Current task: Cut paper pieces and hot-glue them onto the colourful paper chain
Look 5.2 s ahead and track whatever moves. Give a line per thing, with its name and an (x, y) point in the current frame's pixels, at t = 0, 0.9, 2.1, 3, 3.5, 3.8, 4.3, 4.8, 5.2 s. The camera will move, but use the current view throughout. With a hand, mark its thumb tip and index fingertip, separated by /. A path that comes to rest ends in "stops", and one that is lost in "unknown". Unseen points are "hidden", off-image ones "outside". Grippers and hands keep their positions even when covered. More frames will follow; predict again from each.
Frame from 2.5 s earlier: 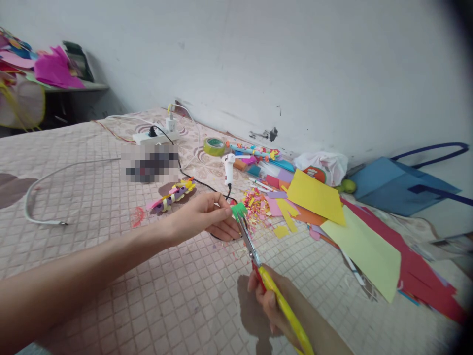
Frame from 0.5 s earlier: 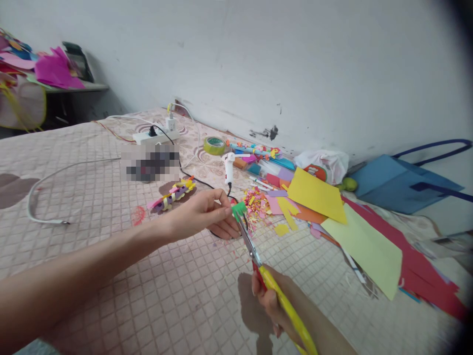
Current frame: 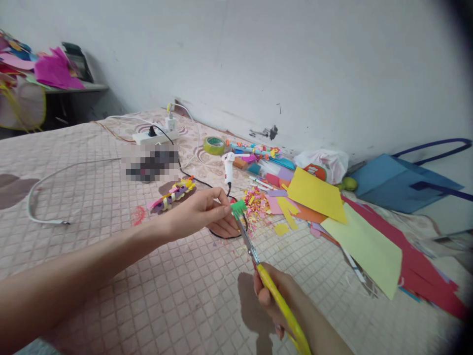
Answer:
scissors with yellow and red handles: (259, 265) (259, 265) (259, 265) (259, 264) (271, 261) (279, 259) (296, 234) (304, 237) (304, 237)
small green paper piece: (238, 208) (237, 208) (238, 209) (236, 206) (238, 205) (237, 200) (245, 219) (251, 235) (253, 247)
left hand: (239, 211)/(227, 212) (237, 212)/(228, 212) (237, 211)/(228, 212) (237, 211)/(228, 212) (235, 205)/(226, 209) (233, 204)/(225, 205) (241, 221)/(232, 223) (249, 238)/(239, 239) (245, 246)/(248, 239)

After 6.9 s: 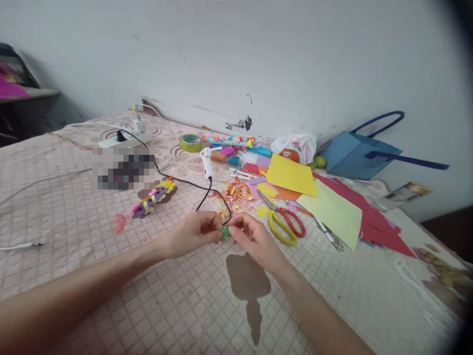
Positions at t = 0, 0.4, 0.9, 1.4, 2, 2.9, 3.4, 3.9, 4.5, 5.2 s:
left hand: (227, 236)/(221, 237) (225, 229)/(221, 231) (226, 232)/(220, 234) (227, 230)/(221, 232) (226, 224)/(221, 229) (226, 229)/(222, 232) (218, 226)/(226, 228) (226, 240)/(231, 240) (232, 241)/(228, 228) (231, 241)/(227, 231)

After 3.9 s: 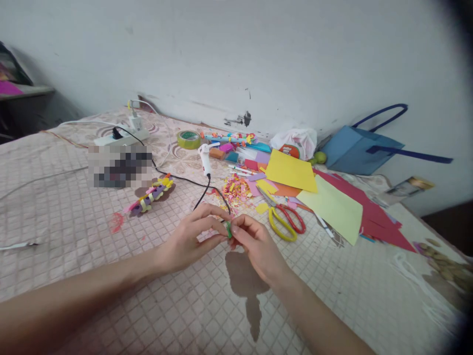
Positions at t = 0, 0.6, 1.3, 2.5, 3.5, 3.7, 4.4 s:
left hand: (224, 237)/(229, 238) (230, 239)/(226, 225) (230, 239)/(225, 228) (228, 236)/(225, 228) (224, 229)/(222, 224) (225, 236)/(224, 225) (228, 233)/(222, 233)
right hand: (231, 228)/(233, 232) (229, 227)/(227, 234) (229, 229)/(230, 236) (228, 234)/(228, 233) (232, 237)/(222, 231) (233, 233)/(224, 231) (227, 231)/(227, 235)

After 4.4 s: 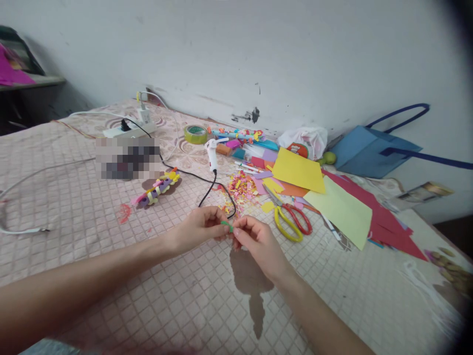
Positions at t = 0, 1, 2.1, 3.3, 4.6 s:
small green paper piece: (228, 227) (229, 226) (233, 226) (227, 224) (225, 214)
left hand: (235, 230)/(228, 229) (235, 233)/(230, 225) (232, 233)/(233, 236) (233, 233)/(227, 220) (232, 220)/(226, 209)
right hand: (234, 228)/(233, 232) (236, 228)/(235, 231) (237, 225)/(237, 229) (234, 225)/(234, 230) (313, 269)/(312, 274)

